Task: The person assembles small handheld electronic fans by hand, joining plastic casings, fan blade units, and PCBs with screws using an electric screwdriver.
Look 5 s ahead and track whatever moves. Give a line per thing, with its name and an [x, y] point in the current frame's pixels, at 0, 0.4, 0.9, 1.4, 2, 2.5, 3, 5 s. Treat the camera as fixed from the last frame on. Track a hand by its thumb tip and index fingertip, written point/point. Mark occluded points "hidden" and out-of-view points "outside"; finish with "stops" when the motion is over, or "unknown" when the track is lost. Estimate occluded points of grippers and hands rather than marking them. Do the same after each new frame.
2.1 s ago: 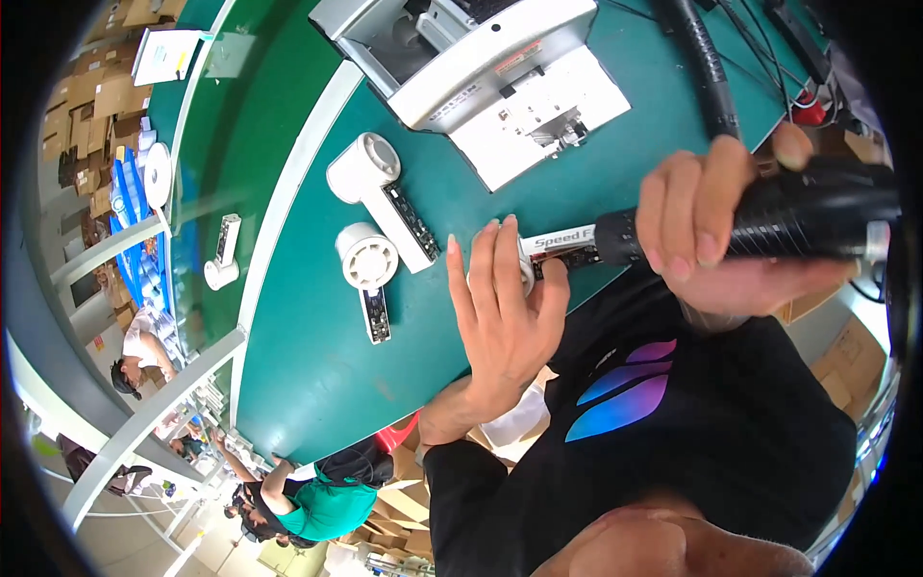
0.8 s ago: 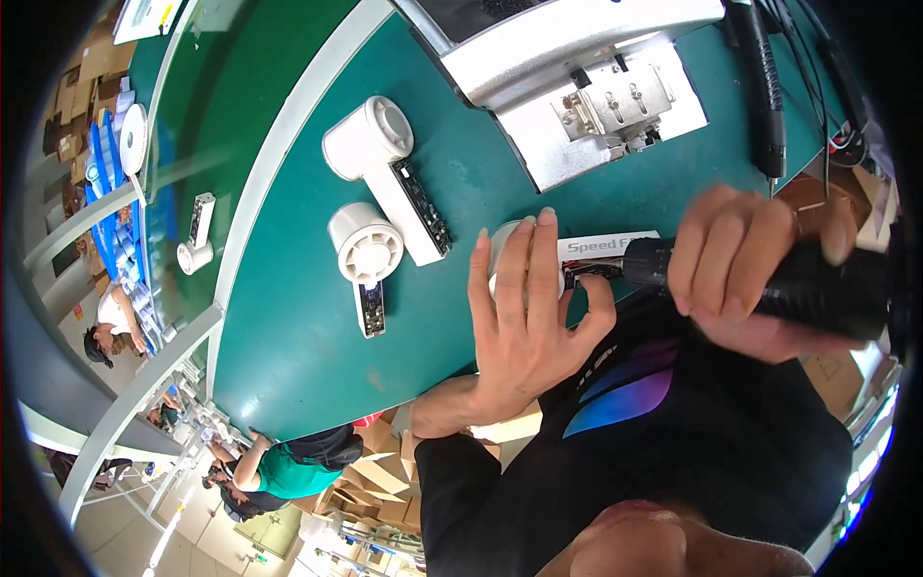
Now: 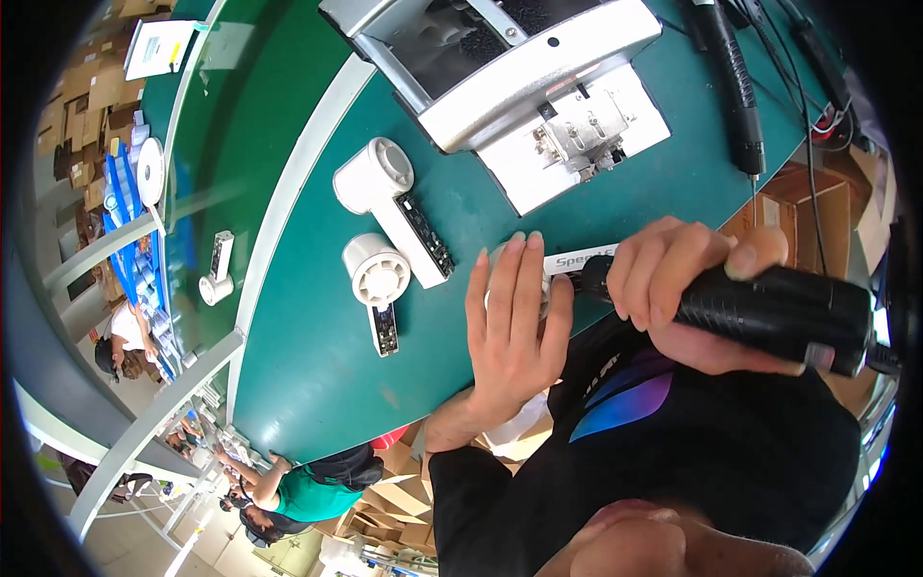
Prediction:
black electric screwdriver: [736, 306] [767, 329] [744, 211] [738, 194] [846, 277] [770, 214] [732, 277] [781, 296]
white handheld fan with exposed circuit board: [560, 274] [566, 272] [563, 274] [557, 272] [568, 252] [585, 242] stops
left hand: [558, 291]/[555, 275] [549, 298]/[547, 275] [547, 300]/[551, 278] [542, 288]/[554, 283] [548, 272]/[563, 249] [568, 262]/[582, 239] [574, 263]/[585, 238] [591, 252]/[543, 203]
right hand: [798, 387]/[766, 233] [844, 453]/[863, 320] [838, 272]/[773, 140] [831, 237]/[767, 105] unknown

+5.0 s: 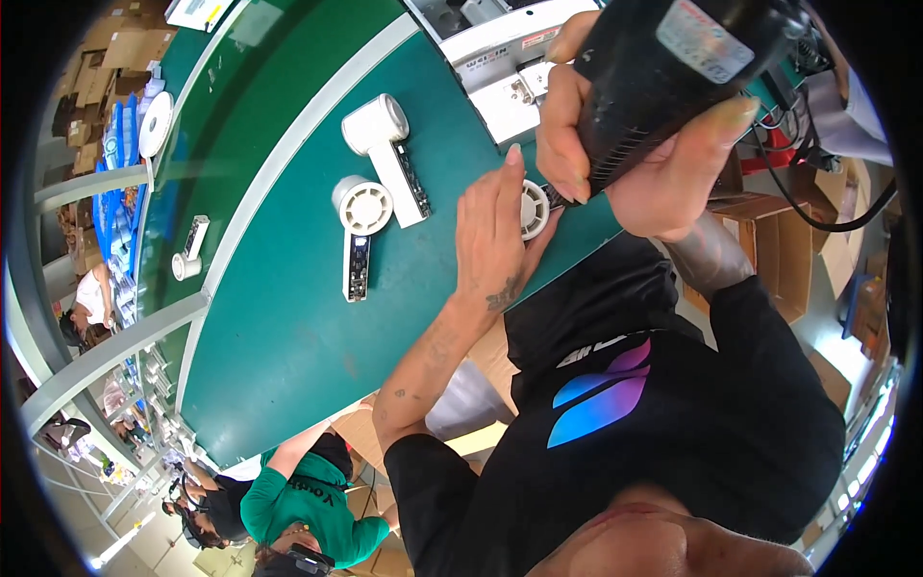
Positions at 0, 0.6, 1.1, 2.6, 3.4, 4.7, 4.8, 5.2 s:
black electric screwdriver: [663, 79] [691, 126] [743, 142] [740, 107] outside outside [597, 4] [717, 59]
white handheld fan with exposed circuit board: [548, 202] [538, 210] [449, 263] [226, 144] stops
white handheld fan with exposed circuit board: hidden hidden hidden [216, 2] [530, 188] stops
left hand: [554, 214]/[514, 148] [550, 218]/[528, 162] [446, 251]/[406, 232] [226, 11]/[180, 9] [514, 215]/[552, 175] [534, 203]/[542, 173] stops
right hand: [725, 96]/[523, 56] [736, 274]/[548, 135] [813, 147]/[752, 84] [788, 111]/[706, 66] [678, 7]/outside outside outside [797, 105]/[630, 2]

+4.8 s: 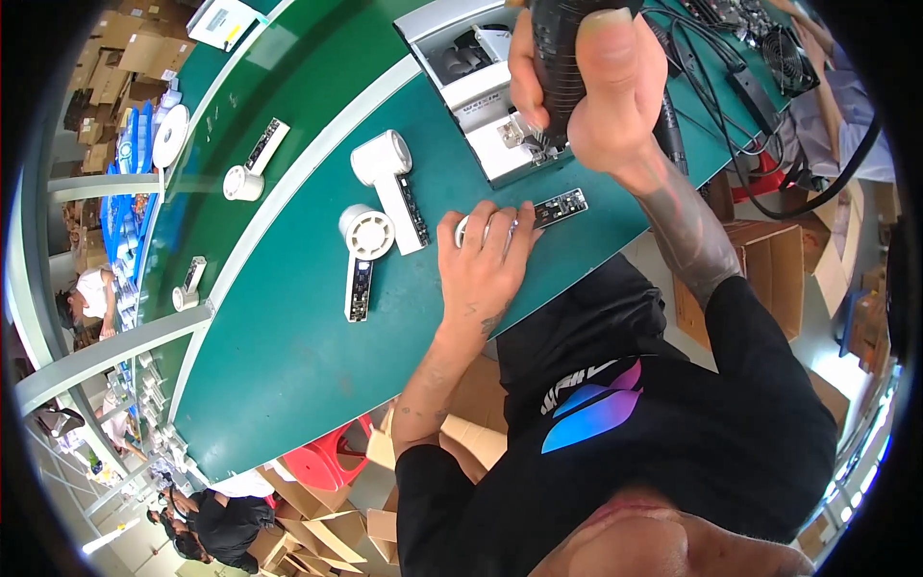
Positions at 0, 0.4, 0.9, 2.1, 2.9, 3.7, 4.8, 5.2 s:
black electric screwdriver: [565, 58] [676, 95] [687, 136] [550, 105] [549, 103] [544, 106] [545, 62] [575, 116]
left hand: [528, 234]/[528, 207] [527, 231]/[527, 207] [527, 232]/[525, 208] [537, 231]/[505, 191] [536, 233]/[504, 188] [535, 236]/[497, 182] [536, 230]/[490, 169] [536, 233]/[494, 170]
right hand: [594, 35]/[525, 4] [745, 126]/[604, 46] [721, 202]/[610, 109] [598, 98]/[484, 71] [606, 136]/[474, 94] [608, 93]/[476, 81] [563, 35]/[505, 1] [647, 159]/[488, 86]

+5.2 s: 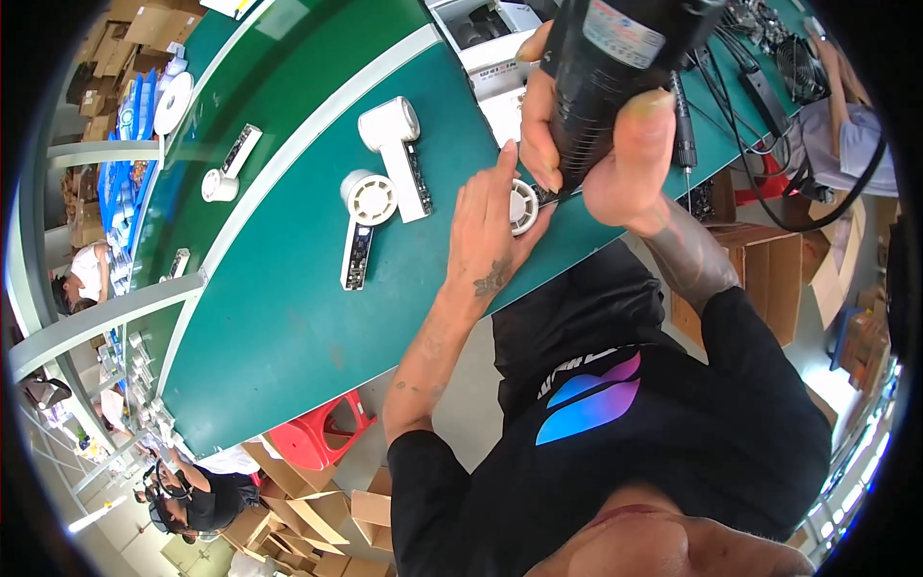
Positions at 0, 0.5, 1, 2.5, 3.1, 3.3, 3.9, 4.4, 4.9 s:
black electric screwdriver: [606, 79] [625, 121] [769, 147] [644, 137] [638, 134] [693, 139] [667, 22] [683, 52] [660, 51]
white handheld fan with exposed circuit board: [541, 198] [528, 207] [444, 236] hidden [269, 106] stops
white handheld fan with exposed circuit board: hidden hidden hidden outside outside outside [532, 184] stops
left hand: [545, 211]/[509, 142] [547, 214]/[521, 159] [449, 256]/[398, 231] outside outside outside [545, 204]/[536, 179] stops
right hand: [681, 116]/[516, 50] [649, 217]/[527, 130] [840, 188]/[776, 101] [674, 134]/[612, 135] [667, 120]/[606, 102] [719, 109]/[671, 109] [752, 31]/outside [735, 72]/[613, 15] [726, 77]/[607, 13]

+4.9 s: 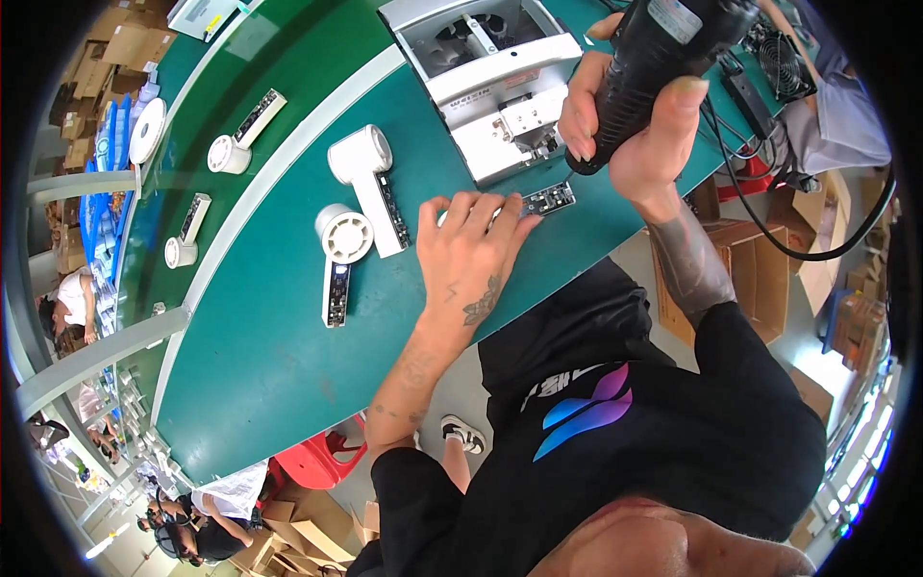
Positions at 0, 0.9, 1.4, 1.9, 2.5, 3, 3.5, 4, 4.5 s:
black electric screwdriver: [646, 69] [561, 46] [666, 82] [695, 134] [565, 58] [536, 90] [518, 90] [683, 73] [590, 65]
right hand: [722, 102]/[585, 25] [628, 17]/outside [748, 123]/[599, 40] [753, 206]/[613, 90] [662, 28]/outside [625, 79]/[470, 48] [592, 107]/[450, 72] [737, 108]/[507, 62] [655, 66]/[486, 44]

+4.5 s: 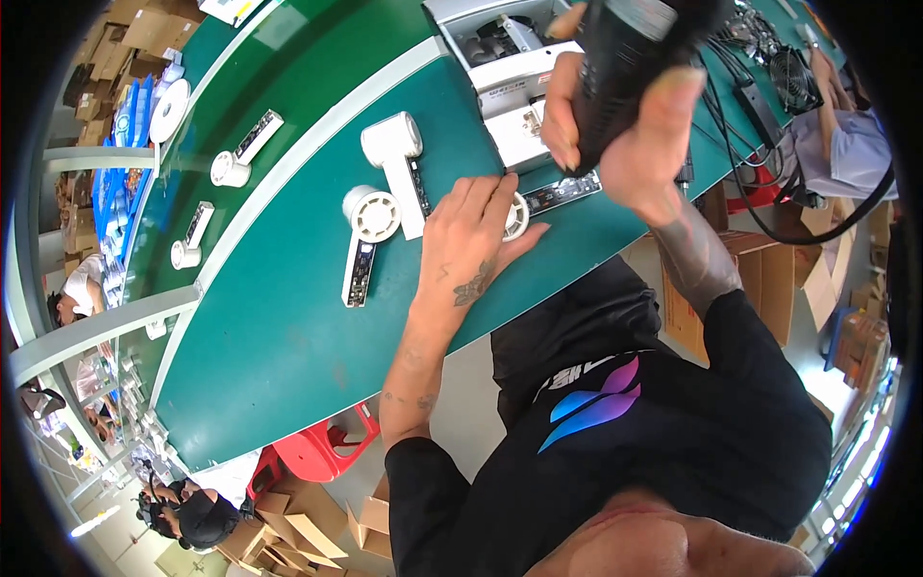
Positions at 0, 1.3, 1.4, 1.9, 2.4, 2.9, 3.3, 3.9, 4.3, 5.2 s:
black electric screwdriver: [627, 65] [631, 118] [631, 125] [663, 108] [633, 124] [600, 192] [520, 234] [517, 257] [523, 268] [612, 147]
left hand: [528, 228]/[509, 182] [536, 233]/[521, 183] [537, 232]/[522, 182] [535, 225]/[524, 182] [540, 220]/[538, 200] [541, 220]/[533, 205] [544, 211]/[530, 179] [541, 208]/[526, 176] [541, 207]/[525, 183] [540, 207]/[538, 187]
right hand: [683, 67]/[535, 40] [702, 192]/[516, 68] [702, 194]/[517, 72] [773, 164]/[594, 146] [726, 178]/[518, 139] [631, 280]/[503, 119] [524, 302]/[466, 229] [574, 326]/[448, 229] [567, 357]/[473, 243] [752, 128]/[517, 110]

